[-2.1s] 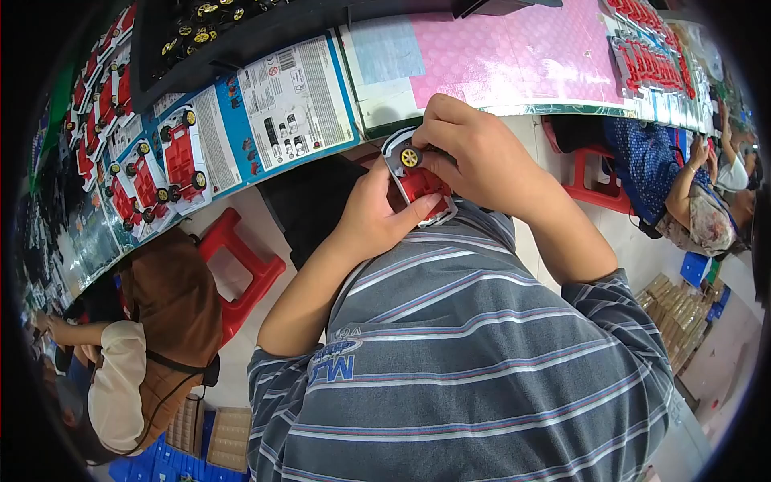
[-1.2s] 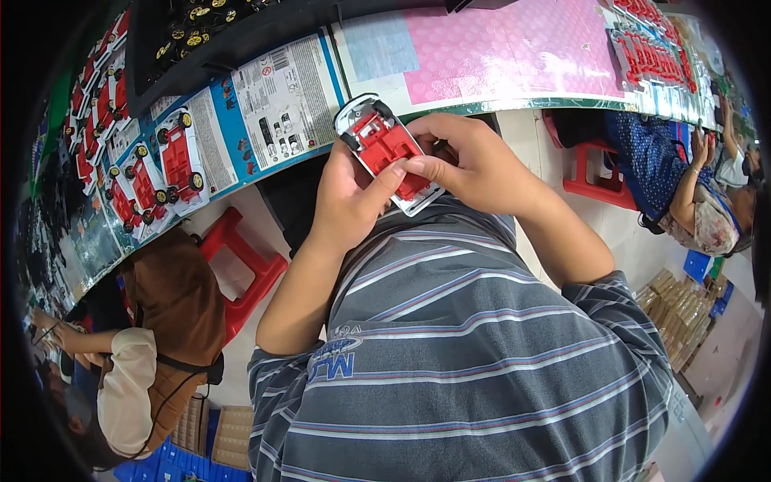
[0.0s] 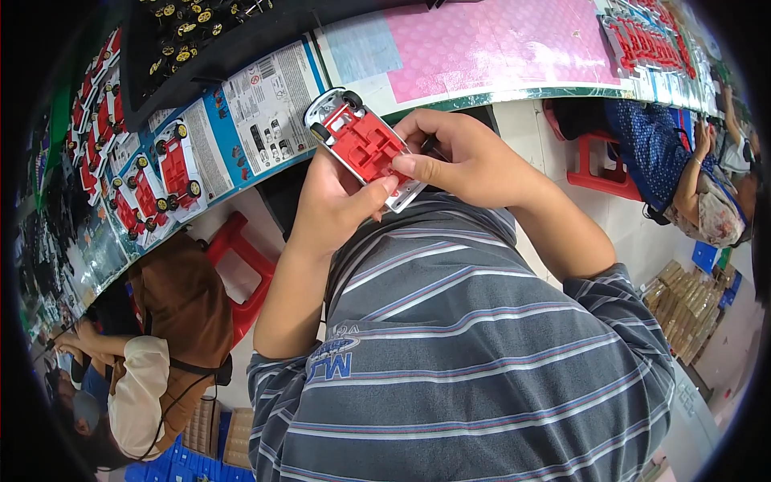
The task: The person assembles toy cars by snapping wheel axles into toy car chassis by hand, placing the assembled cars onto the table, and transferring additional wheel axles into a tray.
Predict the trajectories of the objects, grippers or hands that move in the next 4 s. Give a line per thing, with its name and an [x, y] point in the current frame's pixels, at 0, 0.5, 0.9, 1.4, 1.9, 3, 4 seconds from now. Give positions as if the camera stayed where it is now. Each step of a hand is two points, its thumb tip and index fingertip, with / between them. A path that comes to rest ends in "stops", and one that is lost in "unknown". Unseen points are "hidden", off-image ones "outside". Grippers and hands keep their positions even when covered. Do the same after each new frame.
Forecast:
white toy car with red interior: [365, 148] [357, 146] [356, 146] [358, 165] [365, 155] [379, 210] [380, 217]
axle with black and yellow wheels: [336, 117] [327, 120] [326, 119] [318, 141] [308, 171] [381, 251] [381, 256]
left hand: [391, 179]/[380, 141] [391, 184]/[380, 149] [391, 188]/[382, 146] [325, 146]/[351, 134] [333, 159]/[326, 148] [384, 195]/[389, 182] [377, 189]/[390, 184]
right hand: [402, 169]/[396, 154] [403, 173]/[396, 151] [403, 172]/[399, 147] [410, 180]/[396, 159] [406, 168]/[384, 134] [395, 195]/[381, 187] [392, 194]/[387, 198]

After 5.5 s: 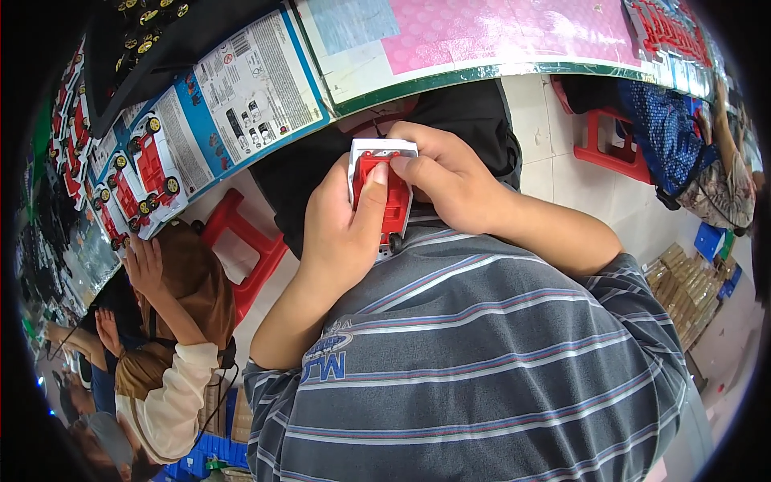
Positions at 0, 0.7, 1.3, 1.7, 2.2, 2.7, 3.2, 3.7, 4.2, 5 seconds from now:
white toy car with red interior: [382, 196] [381, 197] [372, 196] [375, 197] [381, 196] [383, 196] [373, 190] [335, 91] [291, 92] [299, 104]
axle with black and yellow wheels: [383, 242] [384, 243] [370, 242] [371, 243] [378, 243] [377, 244] [366, 238] [273, 127] [224, 105] [236, 118]
axle with black and yellow wheels: hidden hidden hidden hidden hidden hidden hidden [438, 136] [442, 99] [352, 93]
left hand: [381, 171]/[384, 169] [381, 169]/[386, 166] [376, 158]/[385, 167] [381, 162]/[387, 171] [384, 167]/[388, 165] [388, 168]/[391, 167] [377, 158]/[387, 159] [333, 164]/[257, 58] [245, 129]/[248, 50] [269, 144]/[259, 63]
right hand: [399, 166]/[392, 175] [397, 162]/[391, 171] [391, 176]/[388, 167] [395, 175]/[394, 167] [404, 161]/[395, 167] [406, 161]/[399, 166] [397, 133]/[381, 138] [432, 73]/[391, 70] [438, 117]/[438, 59] [353, 156]/[341, 11]

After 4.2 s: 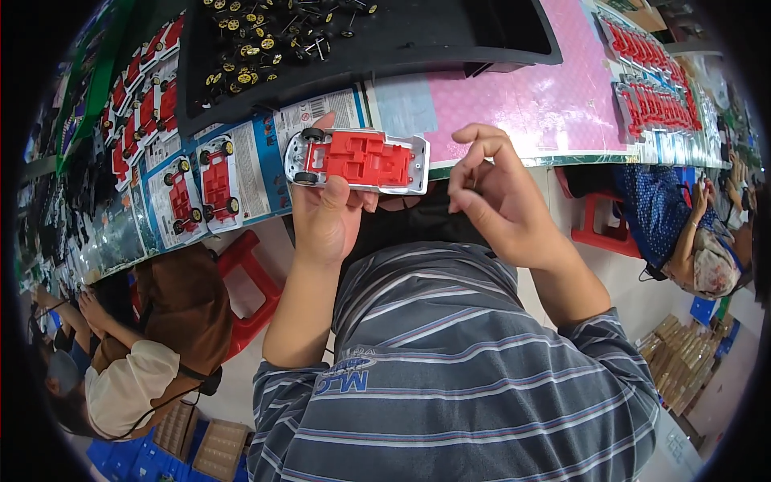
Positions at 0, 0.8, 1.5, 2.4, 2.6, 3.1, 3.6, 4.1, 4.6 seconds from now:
white toy car with red interior: [358, 161] [362, 172] [369, 178] [314, 203] [186, 225] [160, 217] stops
axle with black and yellow wheels: [310, 157] [317, 170] [327, 173] [265, 186] [145, 219] [147, 198] hidden hidden hidden
axle with black and yellow wheels: [464, 187] [410, 174] [412, 183] [342, 217] [206, 230] [171, 234] hidden hidden hidden
left hand: [333, 181]/[329, 117] [349, 196]/[334, 131] [377, 208]/[348, 135] [287, 221]/[289, 172] [151, 244]/[160, 209] [142, 217]/[154, 209] [157, 272]/[159, 251] outside [455, 287]/[477, 233]
right hand: [459, 199]/[465, 158] [400, 218]/[414, 117] [422, 166]/[425, 158] [443, 147]/[444, 138] [477, 115]/[479, 113] [484, 121]/[483, 120] [608, 115]/[609, 115] [615, 128]/[633, 115] [609, 137]/[614, 123]

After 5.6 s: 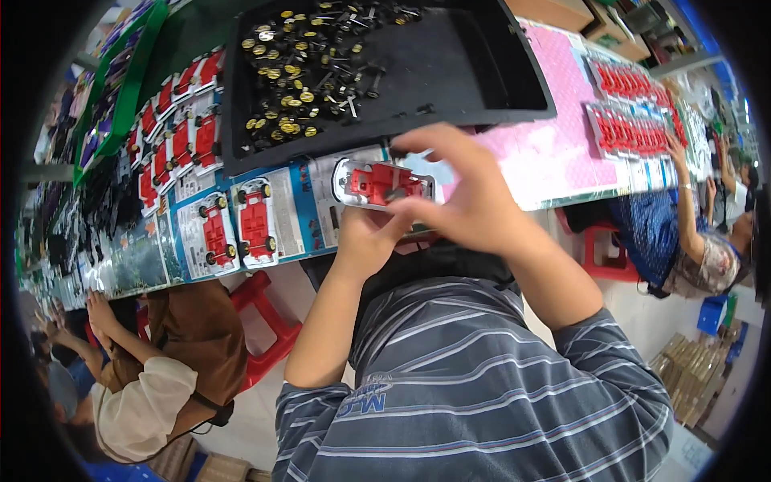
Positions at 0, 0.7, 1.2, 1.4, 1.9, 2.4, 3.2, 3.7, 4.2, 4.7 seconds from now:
white toy car with red interior: [383, 184] [428, 190] [429, 188] [425, 188] [427, 183] [424, 186] [424, 192] [421, 183] [397, 194] [247, 235]
axle with black and yellow wheels: [396, 174] [410, 183] [381, 175] [378, 178] [378, 171] [381, 179] [386, 179] [381, 173] [355, 183] [206, 232]
axle with black and yellow wheels: hidden hidden hidden hidden [502, 27] [556, 53] [482, 166] [442, 193] [422, 204] [271, 235]
left hand: [413, 210]/[407, 187] [442, 224]/[440, 201] [432, 213]/[418, 178] [427, 215]/[413, 178] [427, 207]/[417, 177] [433, 209]/[418, 179] [437, 215]/[425, 183] [430, 205]/[425, 180] [402, 210]/[396, 185] [238, 254]/[230, 210]
right hand: [401, 207]/[404, 146] [410, 214]/[418, 157] [534, 61]/[536, 50] [513, 44]/[514, 36] [490, 30]/[510, 25] [543, 59]/[560, 51] [485, 180]/[492, 182] [439, 216]/[458, 200] [451, 236]/[472, 201] [561, 146]/[569, 145]

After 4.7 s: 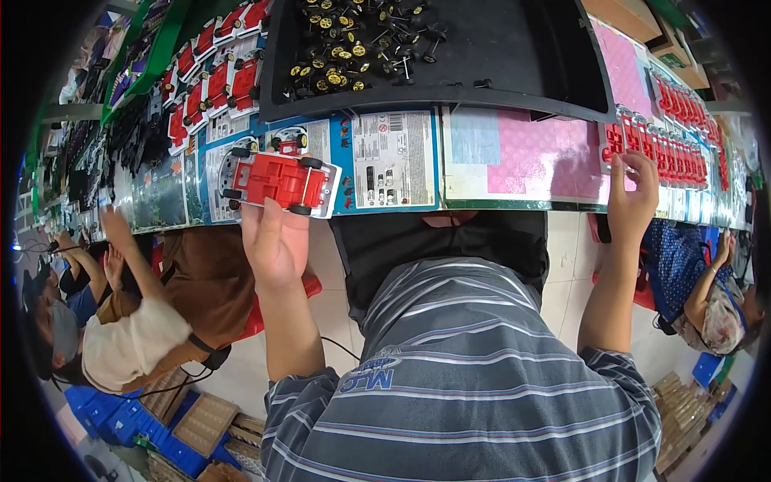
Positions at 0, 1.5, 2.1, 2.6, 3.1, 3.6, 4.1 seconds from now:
white toy car with red interior: [281, 183] [184, 183] [177, 194] [177, 194] [186, 185] [182, 184] [184, 190]
white toy car with red interior: [613, 142] [621, 143] [598, 167] [530, 168] [508, 177] [497, 186] [483, 200]
axle with black and yellow wheels: [236, 174] [183, 163] hidden hidden [197, 173] [185, 163] [181, 170]
axle with black and yellow wheels: [305, 186] [186, 200] hidden hidden [174, 195] [182, 207] [186, 207]
left hand: [267, 200]/[266, 154] [176, 191]/[181, 186] [450, 210]/[446, 192] [234, 184]/[215, 162] [191, 201]/[171, 177] [190, 202]/[164, 198] [201, 196]/[170, 206]
right hand: [616, 158]/[624, 159] [617, 165]/[624, 156] [625, 202]/[629, 190] [563, 191]/[565, 181] [543, 200]/[545, 186] [535, 209]/[537, 193] [524, 228]/[526, 211]

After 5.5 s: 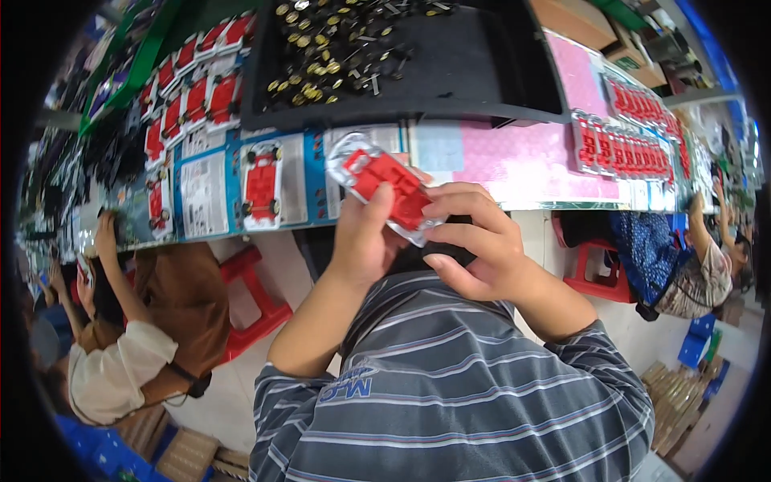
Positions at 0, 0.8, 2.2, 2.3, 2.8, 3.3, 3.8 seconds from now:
white toy car with red interior: [384, 187] [383, 160] [401, 164] [394, 168] [382, 161] stops
axle with black and yellow wheels: hidden hidden [380, 148] [369, 151] [355, 143] stops
axle with black and yellow wheels: hidden hidden hidden hidden [536, 48] [583, 65] [544, 144]
left hand: [382, 185]/[403, 159] [396, 162]/[391, 137] [432, 194]/[418, 151] [423, 196]/[409, 151] [405, 180]/[390, 139] stops
right hand: [435, 253]/[438, 232] outside/[450, 9] [459, 200]/[467, 167] [511, 195]/[515, 185] [538, 53]/[537, 40] [573, 74]/[576, 75] [538, 165]/[541, 160]

